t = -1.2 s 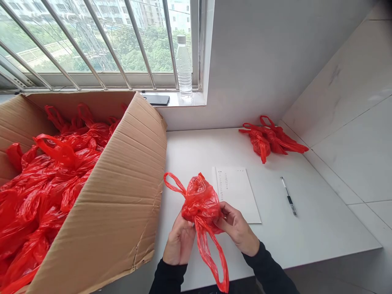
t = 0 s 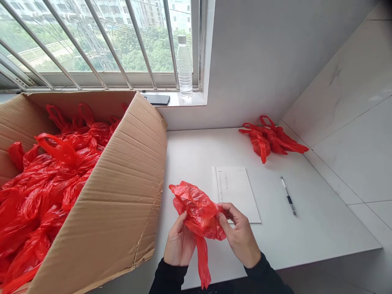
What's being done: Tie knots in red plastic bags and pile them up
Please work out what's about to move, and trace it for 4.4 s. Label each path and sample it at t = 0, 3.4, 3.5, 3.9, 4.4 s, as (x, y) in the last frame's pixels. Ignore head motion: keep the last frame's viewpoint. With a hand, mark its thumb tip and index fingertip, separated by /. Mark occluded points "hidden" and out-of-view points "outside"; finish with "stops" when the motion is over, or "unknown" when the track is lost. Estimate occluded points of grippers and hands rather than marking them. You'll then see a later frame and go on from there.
knotted red plastic bag: (260, 144) (243, 155) (233, 175) (215, 222) (216, 223)
right hand: (219, 214)/(213, 208) (254, 153)/(247, 155) (246, 174)/(237, 175) (230, 196)/(221, 189) (227, 193)/(220, 193)

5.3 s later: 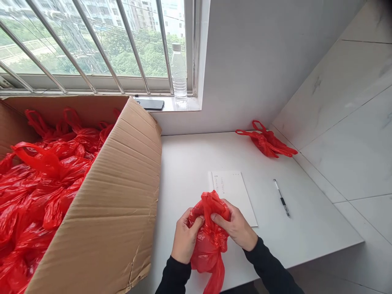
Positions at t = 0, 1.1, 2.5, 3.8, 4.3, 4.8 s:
knotted red plastic bag: (208, 233) (214, 226) (209, 218) (208, 214) (207, 217) (212, 215)
left hand: (205, 215)/(206, 212) (207, 218)/(208, 209) (197, 217)/(201, 207) (201, 222)/(200, 209) (200, 219)/(203, 220) (211, 228)/(209, 215)
right hand: (214, 213)/(211, 206) (219, 209)/(216, 201) (223, 210)/(217, 199) (222, 213)/(216, 205) (218, 213)/(213, 206) (221, 211)/(219, 202)

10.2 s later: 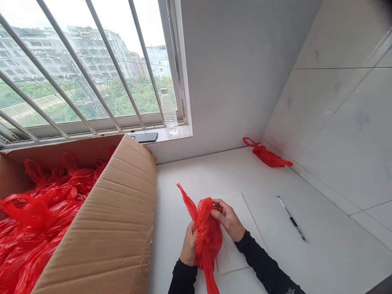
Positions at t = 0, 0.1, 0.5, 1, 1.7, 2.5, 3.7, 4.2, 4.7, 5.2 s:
knotted red plastic bag: (207, 230) (207, 229) (212, 228) (212, 237) (212, 241) (215, 235) (216, 234) (217, 230) (219, 218) (218, 220)
right hand: (212, 210)/(208, 203) (214, 210)/(208, 201) (220, 212)/(213, 205) (215, 223)/(212, 216) (213, 226)/(210, 221) (221, 213)/(218, 212) (218, 219)/(218, 208) (220, 217)/(219, 206) (224, 212)/(224, 199) (224, 212)/(223, 199)

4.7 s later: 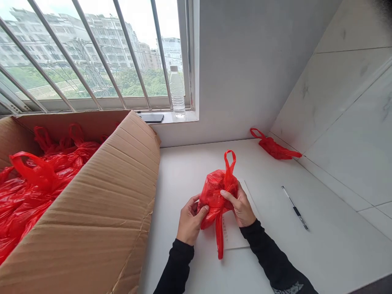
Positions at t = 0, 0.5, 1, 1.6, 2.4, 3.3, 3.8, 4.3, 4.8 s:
knotted red plastic bag: (218, 196) (217, 198) (218, 194) (216, 195) (211, 197) (209, 196) (213, 193) (214, 195) (215, 206)
left hand: (211, 205)/(207, 195) (206, 200)/(204, 197) (210, 202)/(211, 195) (214, 207)/(211, 199) (212, 210)/(207, 194) (206, 203)/(204, 204) (215, 209)/(212, 196) (212, 209)/(210, 203) (198, 195)/(215, 198)

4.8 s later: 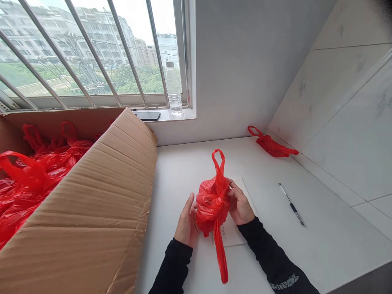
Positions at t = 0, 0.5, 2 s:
knotted red plastic bag: (213, 204) (209, 212) (206, 204)
left hand: (195, 194)/(212, 196) (206, 203)/(206, 192) (203, 201)/(196, 187)
right hand: (226, 192)/(224, 182) (216, 192)/(210, 189) (217, 190)/(213, 192)

